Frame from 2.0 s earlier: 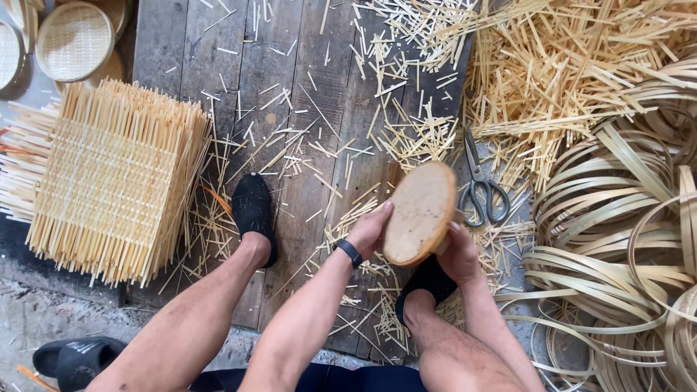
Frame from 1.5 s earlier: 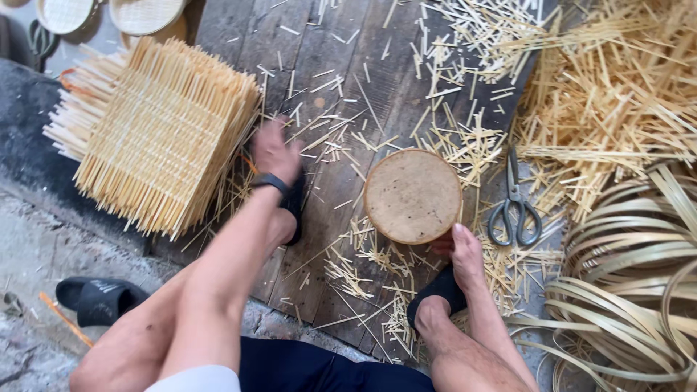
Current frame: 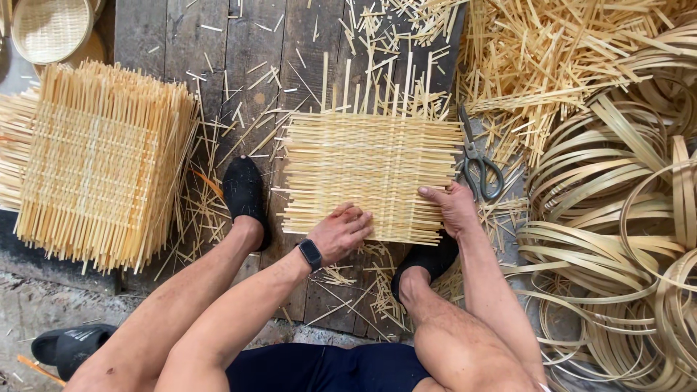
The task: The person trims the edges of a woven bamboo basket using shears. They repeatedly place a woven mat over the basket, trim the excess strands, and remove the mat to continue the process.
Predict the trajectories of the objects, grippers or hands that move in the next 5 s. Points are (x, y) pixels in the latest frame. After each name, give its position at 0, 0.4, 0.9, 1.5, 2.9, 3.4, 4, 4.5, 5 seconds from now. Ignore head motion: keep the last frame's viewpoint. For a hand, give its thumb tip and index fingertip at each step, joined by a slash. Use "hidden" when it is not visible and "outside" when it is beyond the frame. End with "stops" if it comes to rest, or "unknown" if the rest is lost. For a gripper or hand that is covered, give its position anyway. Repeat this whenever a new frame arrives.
woven bamboo mat: (370, 174) (375, 171) (378, 161) (379, 157) (385, 165) stops
thin bamboo hoop: (671, 226) (671, 226) (671, 226) outside outside (419, 217) (376, 159) (362, 139) (367, 159)
left hand: (358, 242)/(372, 226) (347, 228)/(373, 184) (358, 211)/(383, 178) (360, 216)/(385, 173) (503, 260)/(526, 228) (333, 118)/(340, 139) (298, 108)/(316, 135) (295, 106)/(309, 134) (307, 107)/(322, 131)
right hand: (421, 190)/(423, 180) (423, 193)/(427, 186) (535, 182)/(547, 179) (644, 252)/(647, 254) (619, 220)/(598, 209) (546, 132)/(515, 171) (505, 157)/(470, 179) (471, 175)/(439, 198) (493, 167)/(463, 161)

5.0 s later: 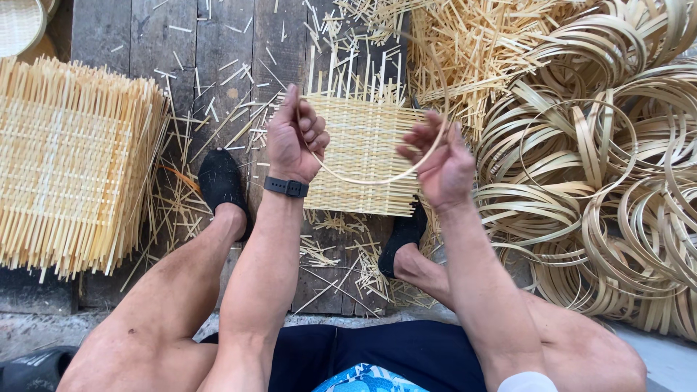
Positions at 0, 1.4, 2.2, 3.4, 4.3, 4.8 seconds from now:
woven bamboo mat: (354, 155) (354, 155) (354, 155) (350, 127) (349, 148) (349, 147)
thin bamboo hoop: (370, 100) (351, 145) (347, 151) (348, 144) (346, 159) (346, 158)
left hand: (286, 88)/(301, 110) (307, 147)/(302, 138) (301, 155)/(297, 150) (343, 106)/(338, 106) (342, 107)/(333, 119) (339, 111)/(329, 124)
right hand: (452, 125)/(429, 122) (394, 142)/(397, 140) (391, 147)/(393, 146) (351, 123)/(353, 104) (365, 107)/(368, 129) (369, 105)/(370, 130)

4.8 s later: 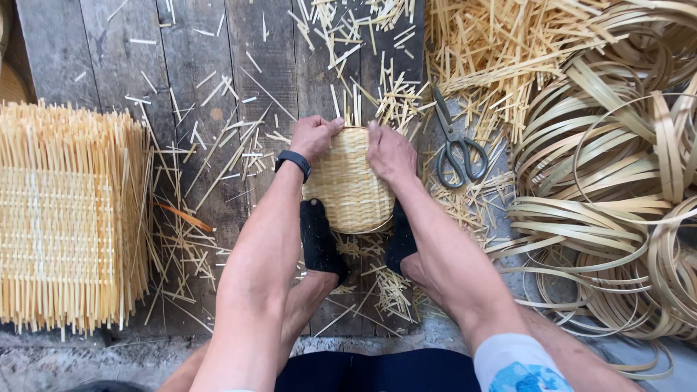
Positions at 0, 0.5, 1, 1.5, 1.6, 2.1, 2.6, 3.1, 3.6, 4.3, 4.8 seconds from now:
round wooden mold: hidden hidden hidden (360, 197) (365, 183) (368, 202) (376, 174) (377, 173) (378, 182) (364, 180) (366, 185)
woven bamboo mat: (351, 180) (351, 180) (347, 180) (361, 174) (354, 157) (362, 188) (370, 166) (369, 173) (373, 183) (359, 178) (361, 184)
thin bamboo hoop: (351, 181) (351, 180) (346, 181) (361, 190) (360, 180) (373, 201) (378, 176) (376, 178) (376, 186) (362, 182) (364, 184)
large metal shears: (454, 142) (454, 142) (454, 142) (454, 142) (454, 142) (454, 142) (454, 142) (446, 141) (467, 175) (426, 191) (441, 190)
long thin bamboo strip: hidden hidden hidden hidden hidden hidden (354, 143) (362, 117) stops
left hand: (341, 121)/(331, 136) (335, 122)/(318, 116) (301, 149)/(305, 156) (344, 182)/(337, 167) (351, 194)/(352, 187) (309, 221)/(308, 208) (298, 167)/(291, 159) (379, 189)/(362, 148) (369, 200)/(375, 153) (375, 204)/(339, 158) (364, 217)/(359, 159)
right hand: (375, 121)/(378, 147) (335, 111)/(327, 116) (300, 142)/(326, 132) (533, 211)/(542, 200) (543, 217)/(548, 208) (358, 222)/(374, 161) (355, 207)/(376, 140) (448, 174)/(468, 157) (450, 191)/(459, 195) (414, 209)/(416, 215) (422, 203)/(425, 206)

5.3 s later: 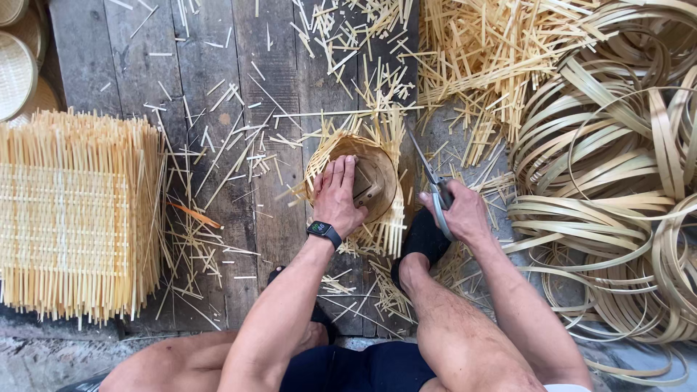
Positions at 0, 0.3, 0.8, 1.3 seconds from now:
large metal shears: (435, 185) (417, 181) (415, 169) (414, 171)
left hand: (363, 211)/(349, 154) (368, 207)/(345, 154) (364, 214)/(350, 156) (348, 218)/(362, 164)
right hand: (424, 200)/(447, 205) (420, 201)/(447, 189) (431, 179)/(443, 174) (430, 178)/(443, 176)

